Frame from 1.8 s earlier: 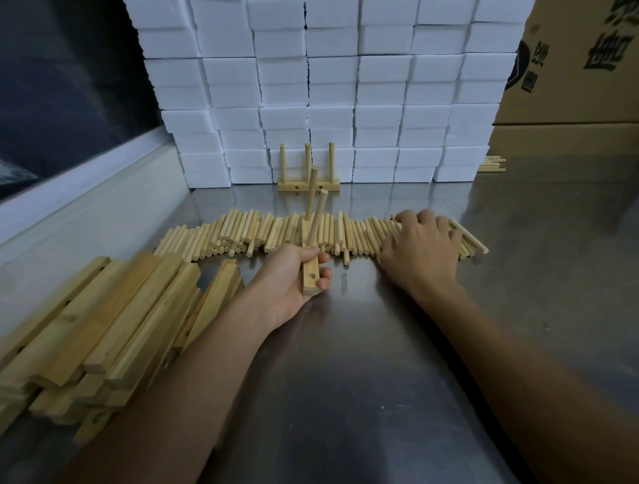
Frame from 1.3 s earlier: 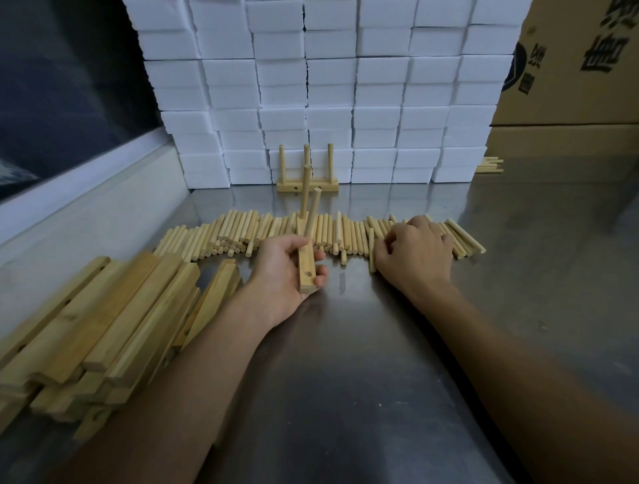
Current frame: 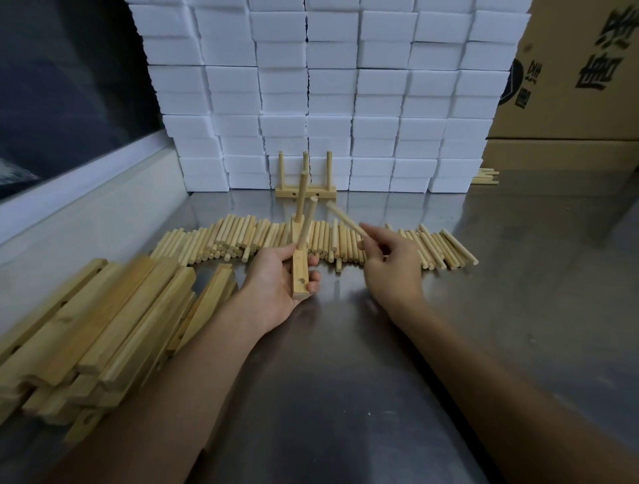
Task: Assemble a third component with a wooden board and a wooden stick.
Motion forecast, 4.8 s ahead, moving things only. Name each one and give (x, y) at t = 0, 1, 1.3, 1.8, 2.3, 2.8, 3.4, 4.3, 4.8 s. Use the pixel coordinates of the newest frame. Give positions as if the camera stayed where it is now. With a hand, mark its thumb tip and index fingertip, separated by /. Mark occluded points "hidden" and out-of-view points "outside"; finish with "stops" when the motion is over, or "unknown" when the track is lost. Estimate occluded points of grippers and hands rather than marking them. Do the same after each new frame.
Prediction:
round wooden stick: (348, 222) (375, 242) (360, 248) (326, 266) (317, 261) (303, 264) (300, 266) (298, 263) (311, 251)
right hand: (366, 239)/(360, 219) (370, 236)/(361, 248) (365, 236)/(356, 246) (339, 243)/(328, 264) (311, 249)/(316, 264) (304, 249)/(313, 270) (294, 253)/(300, 268) (296, 250)/(306, 272) (292, 267)/(308, 279)

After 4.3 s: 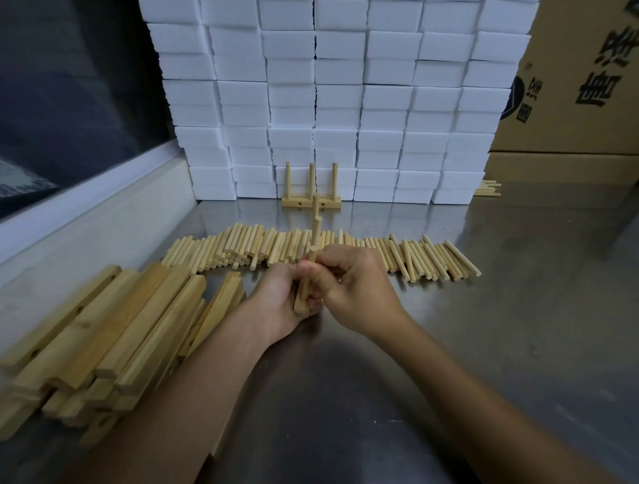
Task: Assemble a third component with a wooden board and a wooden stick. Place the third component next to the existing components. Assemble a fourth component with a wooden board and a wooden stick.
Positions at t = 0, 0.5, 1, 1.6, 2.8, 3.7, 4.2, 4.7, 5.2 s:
wooden board with holes: (306, 273) (300, 265) (292, 262) (302, 262) (314, 206) stops
round wooden stick: (316, 237) (308, 235) (297, 230) (298, 229) (315, 183) stops
round wooden stick: (308, 273) (318, 261) (315, 261) (337, 232) (340, 184) (335, 185) stops
wooden board with holes: hidden hidden hidden hidden hidden hidden (241, 389) (233, 383) (311, 309)
left hand: (304, 270)/(326, 266) (296, 260)/(319, 265) (289, 255)/(313, 262) (299, 254)/(311, 253) (298, 249)/(310, 253) (304, 251)/(313, 255) (313, 245)/(320, 248) (291, 342)/(270, 319) (331, 248)/(326, 253)
right hand: (305, 260)/(314, 282) (300, 276)/(315, 288) (299, 293)/(307, 286) (342, 263)/(344, 249) (346, 204)/(349, 202) (349, 199)/(349, 201) (362, 246)/(357, 250) (365, 243)/(360, 248) (369, 242)/(365, 244)

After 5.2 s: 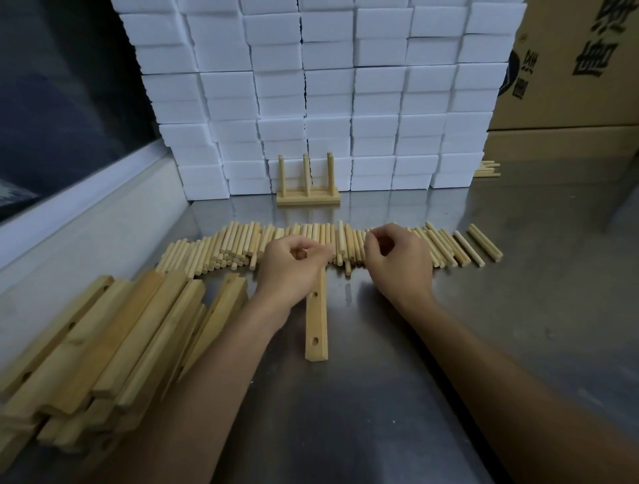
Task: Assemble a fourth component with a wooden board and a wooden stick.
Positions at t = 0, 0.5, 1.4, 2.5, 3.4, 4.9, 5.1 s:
wooden board with holes: (316, 307) (310, 285) (308, 273) (298, 268) (313, 275) stops
left hand: (332, 241)/(328, 247) (312, 249)/(305, 239) (310, 251)/(318, 246) (314, 241)/(315, 246) (330, 252)/(334, 227) (328, 275)/(334, 224) (327, 272)/(337, 229)
right hand: (372, 232)/(368, 235) (365, 240)/(363, 238) (336, 261)/(339, 250) (351, 250)/(344, 242) (338, 238)/(337, 228) (350, 250)/(349, 268) (348, 249)/(345, 260)

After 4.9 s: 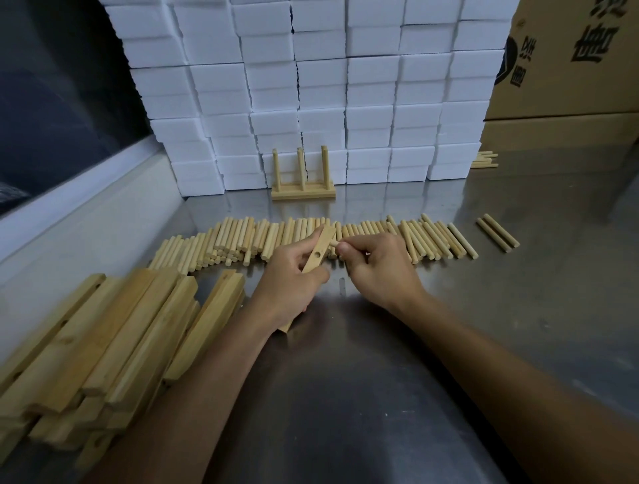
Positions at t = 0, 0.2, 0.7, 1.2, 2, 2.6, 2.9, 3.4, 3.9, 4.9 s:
wooden board with holes: (308, 272) (307, 272) (301, 264) (298, 258) (297, 252) (298, 252) (294, 251) (283, 250) (300, 257) (312, 258)
round wooden stick: (340, 245) (339, 244) (337, 221) (299, 195) (297, 192) (299, 192) (289, 194) (266, 195) (298, 195) (342, 208)
round wooden stick: hidden hidden hidden hidden (346, 251) (341, 241) (337, 216) (323, 242) (349, 241) (345, 242)
left hand: (322, 270)/(327, 217) (321, 266)/(330, 223) (305, 248)/(314, 248) (302, 248)/(310, 242) (301, 240)/(308, 234) (299, 250)/(309, 232) (301, 240)/(306, 237) (295, 233)/(299, 234) (316, 248)/(317, 237) (323, 273)/(338, 245)
right hand: (343, 244)/(343, 262) (342, 242)/(338, 254) (345, 226)/(355, 227) (359, 243)/(362, 239) (333, 261)/(358, 263) (346, 242)/(359, 256) (348, 232)/(353, 238) (335, 246)/(348, 255) (341, 237)/(340, 239) (321, 249)/(324, 249)

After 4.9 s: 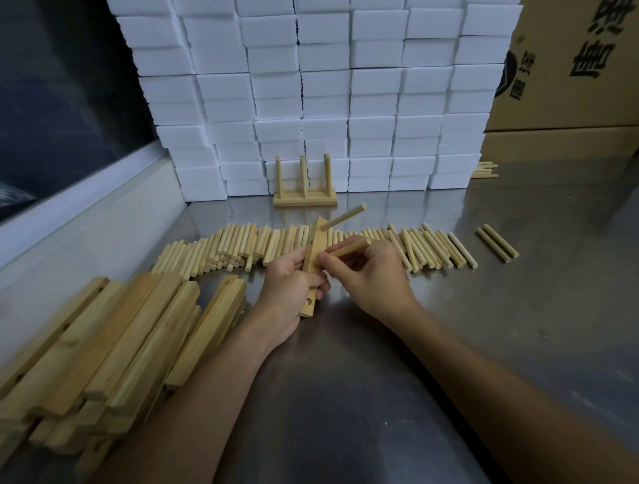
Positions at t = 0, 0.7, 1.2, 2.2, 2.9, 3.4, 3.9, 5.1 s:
wooden board with holes: (313, 265) (311, 259) (306, 258) (314, 256) (293, 255) (295, 255) (296, 250) (295, 248)
round wooden stick: (343, 217) (344, 212) (346, 221) (354, 222) (304, 202) (301, 201) (290, 193) (304, 194)
round wooden stick: (346, 250) (348, 247) (337, 256) (345, 257) (310, 229) (305, 228) (289, 221) (304, 224)
left hand: (324, 280)/(339, 253) (325, 269)/(332, 241) (315, 273)/(327, 240) (319, 266)/(312, 229) (293, 253)/(304, 242) (292, 251)/(304, 240) (291, 245)/(308, 239) (292, 247)/(300, 233)
right hand: (323, 257)/(325, 256) (327, 244)/(340, 236) (343, 248)/(352, 259) (348, 246)/(351, 271) (348, 262)/(362, 266) (357, 255)/(364, 264) (356, 237)/(353, 232) (355, 238)/(353, 236)

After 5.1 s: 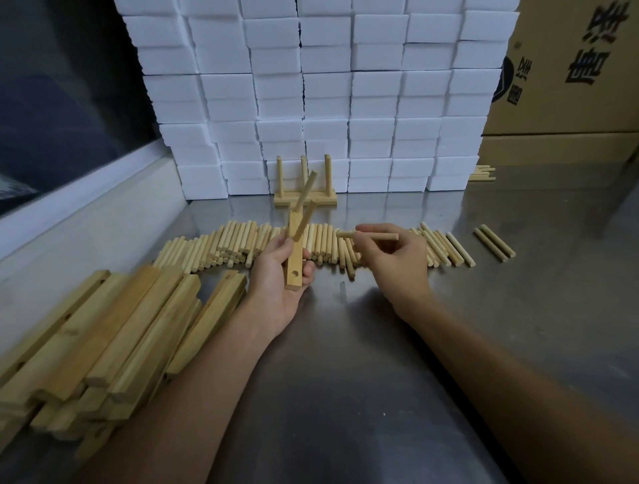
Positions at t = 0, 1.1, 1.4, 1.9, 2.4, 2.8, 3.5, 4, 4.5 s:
wooden board with holes: (296, 245) (297, 247) (300, 247) (301, 247) (295, 244) (295, 243) (301, 246) (319, 236) (325, 213)
round wooden stick: (306, 191) (315, 195) (327, 198) (337, 210) (328, 201) (332, 203) (282, 195) (298, 191) (301, 177)
round wooden stick: (305, 221) (316, 226) (326, 232) (335, 244) (329, 236) (334, 238) (318, 212) (338, 201) (336, 181)
round wooden stick: (367, 236) (325, 263) (321, 270) (324, 279) (321, 278) (320, 278) (354, 228) (372, 215) (371, 187)
left hand: (292, 243)/(301, 230) (294, 243)/(291, 223) (301, 247)/(296, 224) (299, 248)/(289, 224) (296, 245)/(284, 221) (297, 242)/(297, 223) (304, 246)/(303, 242) (311, 246)/(306, 246) (316, 261)/(309, 265)
right hand: (355, 234)/(353, 232) (306, 271)/(308, 265) (309, 270)/(331, 280) (314, 271)/(319, 294) (311, 272)/(325, 288) (313, 269)/(324, 291) (336, 245)/(343, 258) (352, 243)/(355, 249) (353, 214)/(356, 217)

